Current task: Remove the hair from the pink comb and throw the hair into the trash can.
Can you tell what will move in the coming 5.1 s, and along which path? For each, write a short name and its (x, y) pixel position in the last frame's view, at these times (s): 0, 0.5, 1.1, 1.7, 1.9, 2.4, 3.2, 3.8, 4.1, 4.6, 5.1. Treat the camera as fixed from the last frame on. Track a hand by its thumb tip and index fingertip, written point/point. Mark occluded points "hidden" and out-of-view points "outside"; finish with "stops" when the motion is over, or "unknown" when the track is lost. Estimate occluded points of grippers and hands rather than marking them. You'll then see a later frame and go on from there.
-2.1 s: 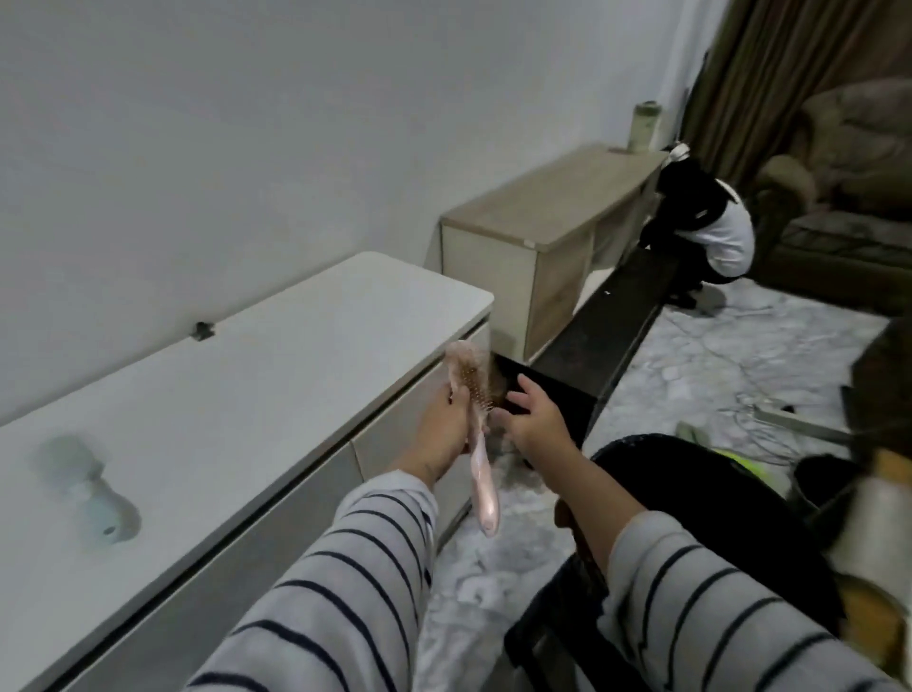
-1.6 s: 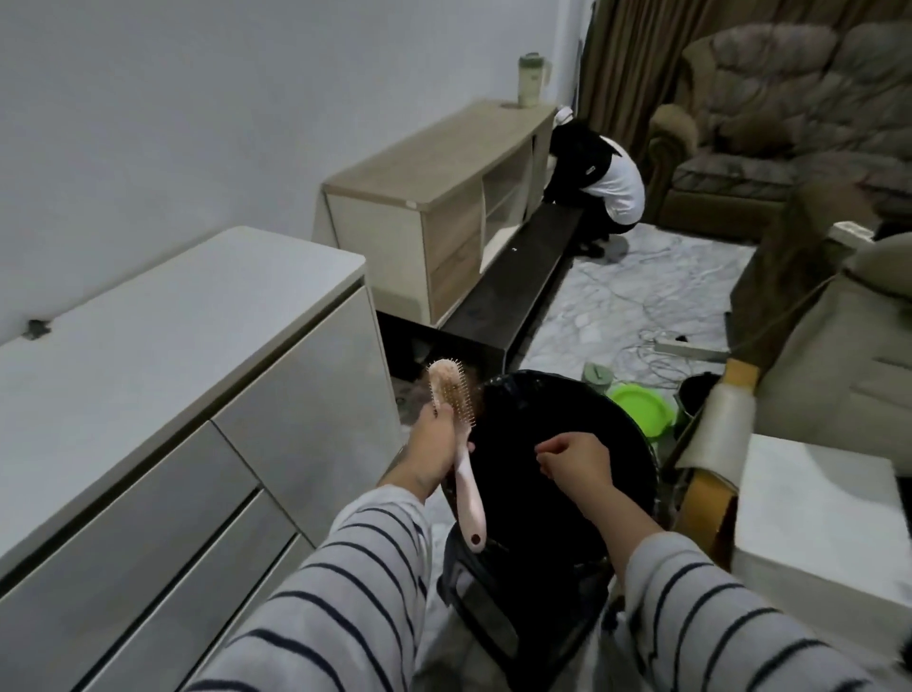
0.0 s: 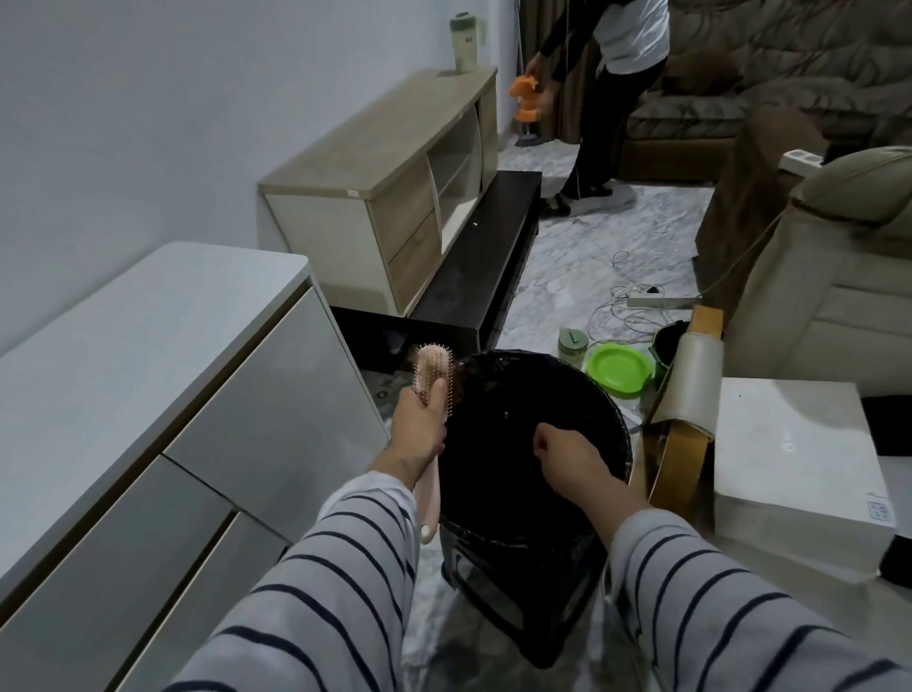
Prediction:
pink hairbrush: (432, 425) (446, 414) (430, 415) (447, 412) (439, 412) (444, 404) (431, 389) (449, 398) (458, 400) (448, 413) (434, 415)
left hand: (442, 376)/(435, 403) (469, 382)/(457, 401) (438, 367)/(434, 390) (466, 377)/(450, 399) (464, 374)/(446, 404) (461, 364)/(452, 395) (447, 351)/(435, 377) (473, 373)/(459, 395) (479, 380)/(467, 390) (470, 392)/(454, 418) (455, 395)/(444, 418)
right hand: (546, 450)/(540, 453) (489, 368)/(489, 366) (533, 412)/(536, 424) (478, 417)/(467, 409) (491, 373)/(474, 390) (479, 384)/(479, 402) (538, 412)/(531, 445) (543, 390)/(535, 357) (491, 388)/(486, 382) (508, 375)/(507, 395) (551, 414)/(530, 419)

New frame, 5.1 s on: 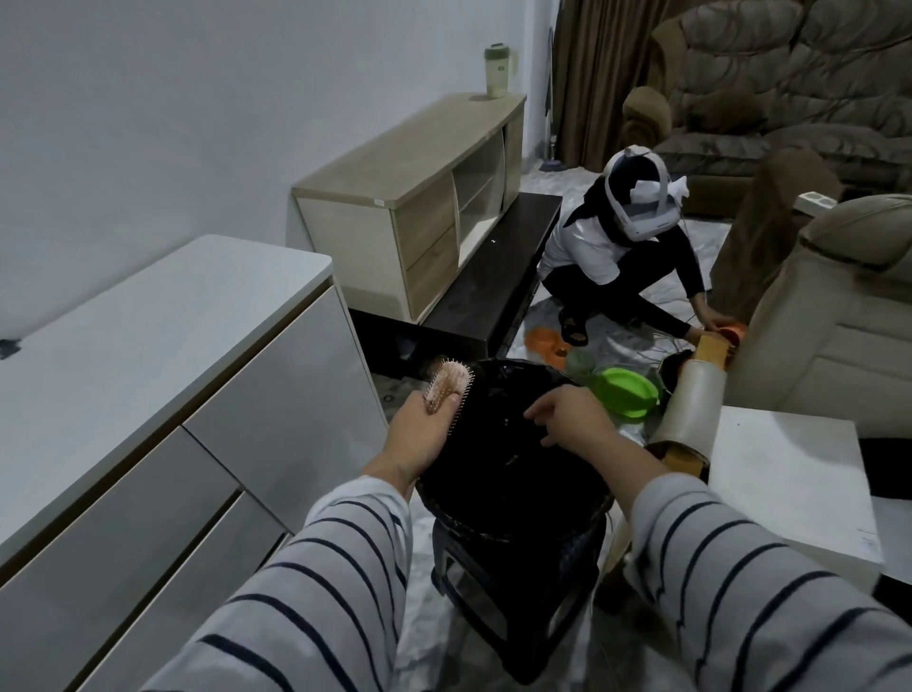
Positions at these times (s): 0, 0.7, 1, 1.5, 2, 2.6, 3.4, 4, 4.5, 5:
pink hairbrush: (436, 410) (455, 411) (447, 411) (437, 396) (456, 406) (459, 381) (433, 363) (463, 374) (452, 376) (448, 370)
left hand: (457, 392)/(446, 415) (482, 407)/(466, 413) (470, 409)/(456, 417) (451, 376)/(436, 400) (477, 387)/(457, 409) (480, 360)/(467, 376) (442, 342)/(427, 365) (460, 343)/(468, 366) (460, 359)/(456, 378) (464, 349)/(451, 377)
right hand: (546, 418)/(525, 422) (491, 372)/(488, 371) (525, 345)/(519, 345) (478, 379)/(480, 391) (533, 412)/(538, 425) (515, 371)/(518, 356) (534, 426)/(541, 438) (479, 394)/(473, 382) (508, 342)/(490, 342) (481, 367)/(483, 384)

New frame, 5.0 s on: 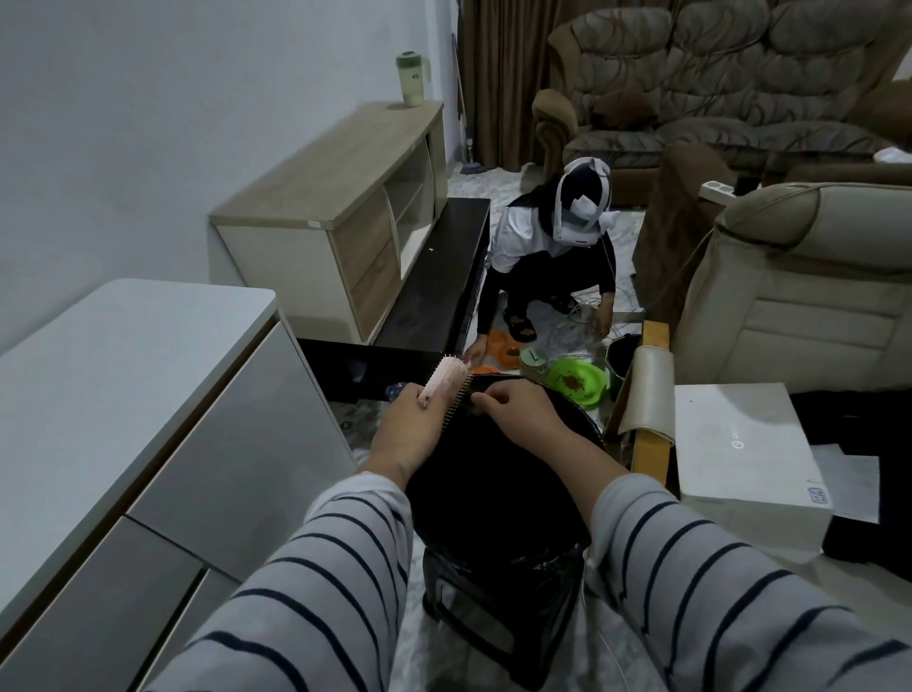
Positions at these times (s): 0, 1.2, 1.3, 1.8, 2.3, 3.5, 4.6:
pink hairbrush: (435, 401) (426, 393) (425, 392) (431, 396) (435, 408) (443, 383) (436, 387)
left hand: (449, 377)/(438, 406) (439, 371)/(429, 397) (439, 372)/(429, 397) (448, 377)/(437, 398) (444, 389)/(435, 418) (457, 366)/(447, 391) (445, 364)/(443, 388)
right hand: (470, 393)/(473, 409) (515, 394)/(502, 382) (506, 407)/(502, 401) (475, 385)/(460, 406) (494, 345)/(489, 362) (458, 351)/(460, 353) (481, 352)/(481, 363)

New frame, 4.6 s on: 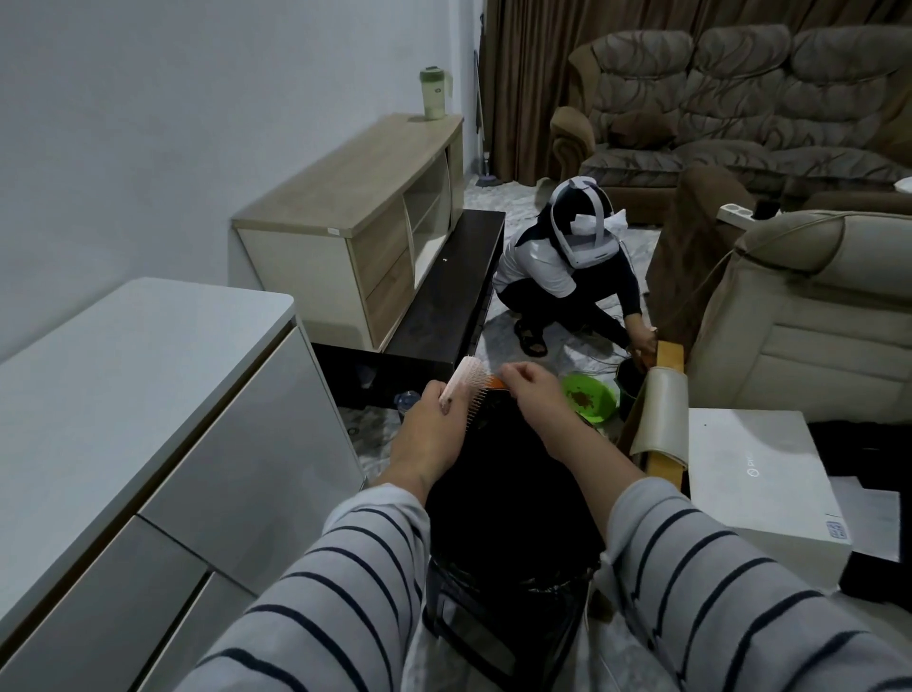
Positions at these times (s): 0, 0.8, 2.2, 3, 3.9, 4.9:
pink hairbrush: (453, 401) (462, 418) (455, 417) (445, 420) (472, 399) (455, 416)
left hand: (463, 379)/(459, 402) (459, 393)/(460, 415) (465, 394)/(474, 400) (436, 379)/(455, 382) (466, 365)/(492, 370) (427, 363)/(465, 377)
right hand: (500, 368)/(498, 379) (507, 359)/(503, 363) (496, 369)/(492, 378) (525, 415)/(518, 420) (497, 373)/(491, 379) (544, 401)/(549, 417)

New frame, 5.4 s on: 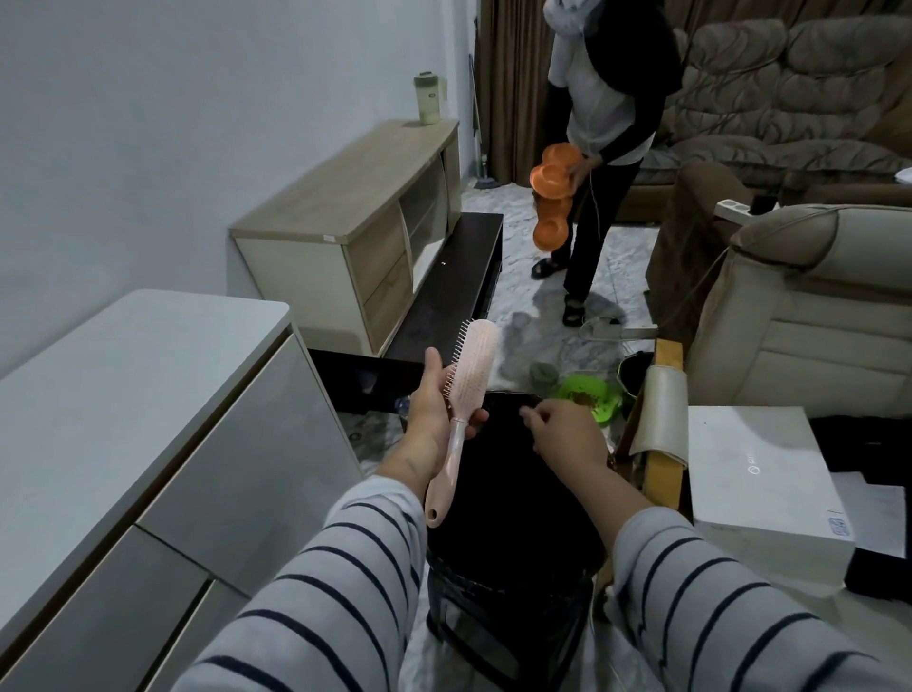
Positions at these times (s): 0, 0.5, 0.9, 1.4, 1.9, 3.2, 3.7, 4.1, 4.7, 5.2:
pink hairbrush: (459, 414) (470, 382) (457, 370) (462, 365) (484, 367) (480, 356) (428, 363) (410, 311) (458, 353) (472, 371)
left hand: (435, 350)/(478, 374) (468, 364)/(491, 349) (465, 353)/(468, 331) (454, 352)/(457, 331) (479, 359)/(487, 337) (476, 345)/(485, 323) (421, 349)/(425, 331) (391, 305)/(395, 296) (443, 305)/(463, 317) (465, 342)/(485, 333)
right hand: (526, 409)/(523, 424) (482, 374)/(488, 369) (509, 393)/(518, 388) (521, 400)/(523, 403) (487, 375)/(490, 357) (499, 362)/(490, 395) (555, 334)/(552, 354) (542, 365)/(537, 388) (526, 379)/(522, 384) (504, 329)/(503, 307)

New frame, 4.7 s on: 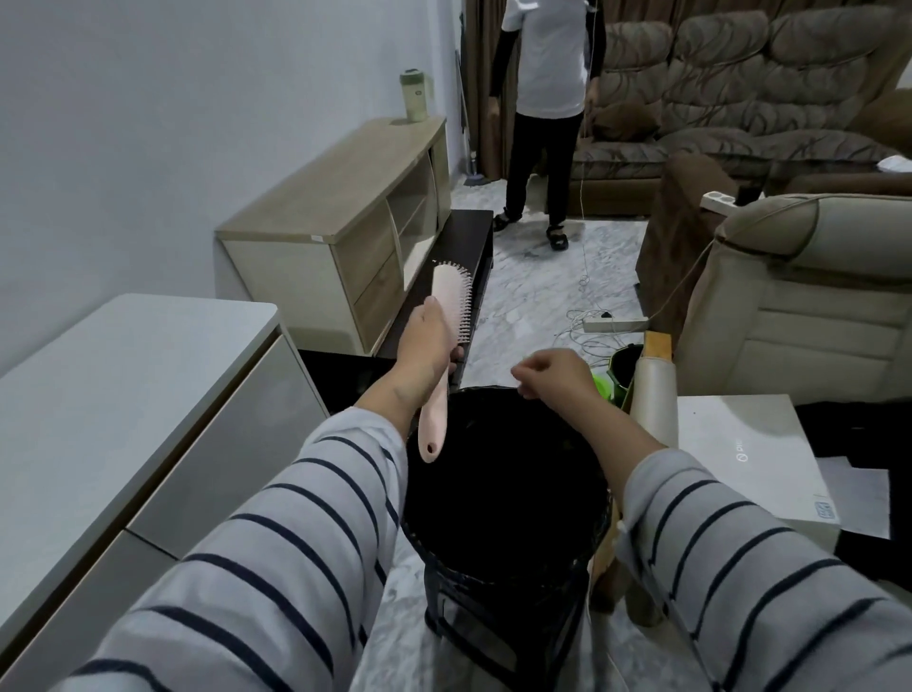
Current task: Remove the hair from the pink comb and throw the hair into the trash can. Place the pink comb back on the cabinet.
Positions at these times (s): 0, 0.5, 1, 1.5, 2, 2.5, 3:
pink hairbrush: (445, 350) (459, 367) (473, 359) (455, 375) (437, 405) (173, 449) outside
left hand: (428, 302)/(449, 314) (451, 338)/(471, 329) (464, 350)/(478, 351) (446, 358)/(458, 359) (418, 380)/(415, 366) (156, 459)/(164, 461) outside
right hand: (513, 374)/(509, 379) (489, 324)/(488, 303) (491, 323)/(486, 327) (506, 333)/(507, 344) (460, 430)/(439, 451) (233, 489)/(218, 469) outside

